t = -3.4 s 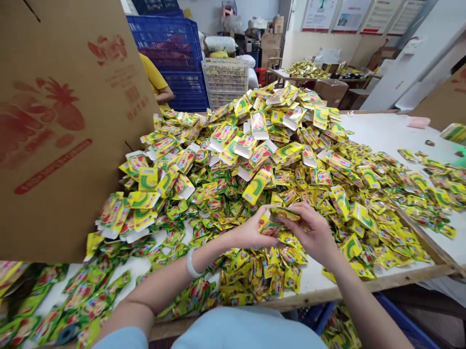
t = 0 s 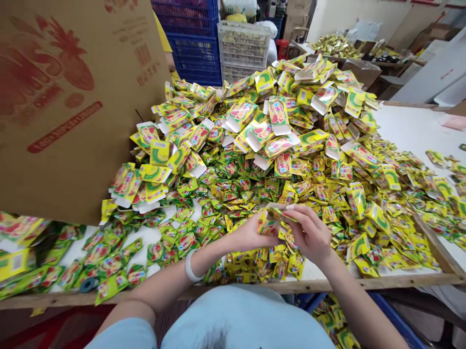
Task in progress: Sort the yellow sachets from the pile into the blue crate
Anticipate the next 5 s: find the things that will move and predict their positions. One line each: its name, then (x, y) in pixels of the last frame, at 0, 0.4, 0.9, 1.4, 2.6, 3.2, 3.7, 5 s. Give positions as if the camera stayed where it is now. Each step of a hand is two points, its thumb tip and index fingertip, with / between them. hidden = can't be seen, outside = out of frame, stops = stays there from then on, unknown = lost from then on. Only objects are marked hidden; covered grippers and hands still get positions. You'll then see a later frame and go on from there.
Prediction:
small yellow carton: (268, 224) (267, 234) (275, 250) hidden hidden hidden hidden hidden
small yellow carton: (281, 145) (281, 145) (281, 145) (281, 145) (281, 145) (285, 176) (272, 223) hidden
bunch of yellow and green sachets: (280, 213) (281, 226) hidden hidden hidden hidden hidden hidden
bunch of yellow and green sachets: hidden hidden hidden hidden (278, 214) (321, 213) (290, 222) hidden
left hand: (285, 244)/(280, 225) (277, 254)/(281, 225) (284, 281)/(285, 232) (251, 212)/(255, 211) (279, 216)/(278, 220) (287, 191)/(283, 175) (284, 245)/(282, 212) (236, 227)/(242, 223)
right hand: (290, 219)/(279, 215) (281, 232)/(280, 231) (288, 263)/(283, 269) (303, 211)/(303, 211) unknown

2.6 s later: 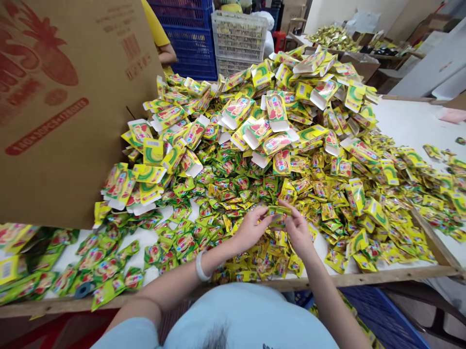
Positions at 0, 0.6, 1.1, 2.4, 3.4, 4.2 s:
small yellow carton: (280, 142) (284, 175) (271, 224) hidden hidden hidden
small yellow carton: hidden hidden (261, 203) (261, 203) (261, 203) (265, 216)
bunch of yellow and green sachets: (277, 214) (321, 212) (290, 222) hidden hidden hidden
bunch of yellow and green sachets: hidden hidden hidden hidden (256, 221) (312, 231)
left hand: (279, 216)/(278, 220) (286, 190)/(282, 173) (284, 246)/(282, 212) (235, 227)/(241, 223) (260, 225)/(264, 221) (262, 221)/(272, 214)

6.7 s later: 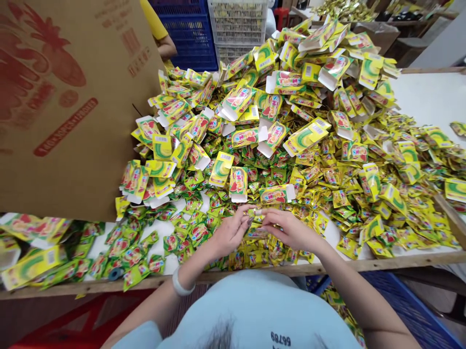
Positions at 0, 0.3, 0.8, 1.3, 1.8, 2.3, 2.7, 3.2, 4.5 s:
small yellow carton: (277, 195) (277, 195) (287, 193) (283, 215) (286, 241) hidden hidden hidden hidden
small yellow carton: (238, 183) (238, 183) (238, 183) (238, 183) (238, 183) (238, 183) (238, 183) (238, 183) (256, 190)
bunch of yellow and green sachets: (255, 217) (260, 218) (322, 213) (300, 212) hidden hidden hidden hidden hidden
bunch of yellow and green sachets: hidden hidden hidden hidden hidden hidden hidden (283, 198) (305, 206)
left hand: (248, 221)/(254, 208) (260, 227)/(261, 212) (279, 199)/(278, 191) (297, 236)/(291, 206) (294, 266)/(295, 227) (249, 228)/(247, 215) (242, 212)/(239, 199) (247, 201)/(248, 198) (256, 201)/(259, 189)
right hand: (263, 230)/(265, 234) (268, 228)/(267, 220) (319, 214)/(321, 208) (303, 215)/(292, 213) (304, 249)/(292, 252) (415, 177)/(427, 160) (276, 211)/(277, 208) (279, 206)/(274, 201) (302, 212)/(302, 205)

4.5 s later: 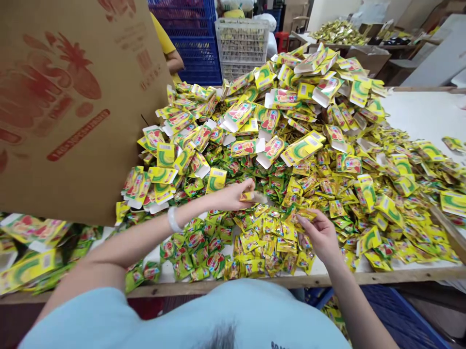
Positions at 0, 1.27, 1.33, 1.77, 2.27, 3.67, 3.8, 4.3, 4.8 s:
small yellow carton: (253, 197) (299, 229) (325, 220) hidden hidden hidden hidden hidden hidden
bunch of yellow and green sachets: hidden hidden hidden hidden (302, 200) (284, 260) (281, 254) (287, 246) (293, 250)
left hand: (254, 208)/(257, 196) (303, 253)/(302, 213) (307, 249)/(306, 208) (263, 195)/(268, 185) (265, 190)/(264, 192) unknown
right hand: (297, 219)/(298, 213) (317, 235)/(311, 238) (349, 226)/(340, 227) (293, 199)/(299, 194) (303, 205)/(301, 207) (290, 276)/(303, 249) (285, 283)/(293, 249) (281, 257)/(285, 243) (290, 256)/(289, 244)

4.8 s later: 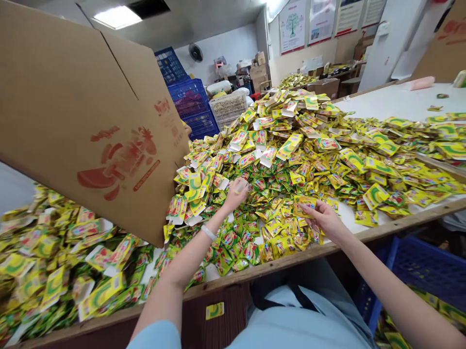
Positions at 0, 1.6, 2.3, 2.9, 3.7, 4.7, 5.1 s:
small yellow carton: (269, 155) (269, 155) (269, 155) (269, 155) (272, 160) (263, 202) (270, 213)
bunch of yellow and green sachets: hidden hidden (262, 199) (277, 194) (304, 192) (294, 184) (275, 199)
left hand: (250, 190)/(250, 185) (252, 200)/(257, 198) (254, 197)/(259, 196) (266, 191)/(271, 187) (268, 167)/(263, 153) (274, 205)/(273, 208) (283, 220)/(283, 207)
right hand: (301, 207)/(301, 206) (311, 163)/(312, 165) (270, 193)/(274, 196) (277, 197)/(277, 199) (300, 194)/(300, 197) (289, 189)/(291, 189) (276, 201)/(275, 206)

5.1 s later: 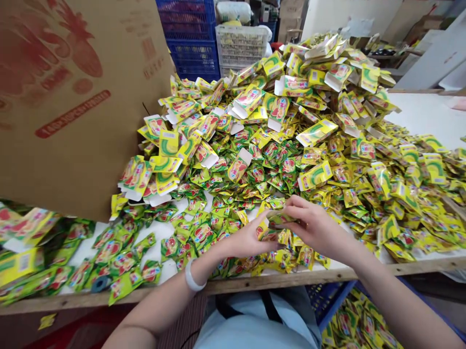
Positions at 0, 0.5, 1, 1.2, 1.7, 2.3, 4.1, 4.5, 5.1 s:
small yellow carton: (265, 227) (274, 234) hidden hidden hidden hidden hidden hidden hidden
small yellow carton: (239, 166) (239, 166) (239, 166) (239, 166) (239, 166) (239, 166) (272, 233) hidden hidden
bunch of yellow and green sachets: hidden hidden hidden hidden (304, 225) (290, 216) hidden hidden hidden
left hand: (283, 249)/(284, 224) (281, 264)/(290, 228) (245, 198)/(250, 195) (243, 199)/(249, 197) (281, 208)/(284, 204) (287, 210)/(286, 207) (287, 258)/(283, 209) (256, 210)/(258, 200) (249, 194)/(251, 195)
right hand: (282, 221)/(278, 227) (280, 247)/(278, 263) (343, 191)/(344, 188) (267, 216)/(274, 207) (304, 226)/(305, 227) (293, 219)/(291, 215) (284, 247)/(277, 248) unknown

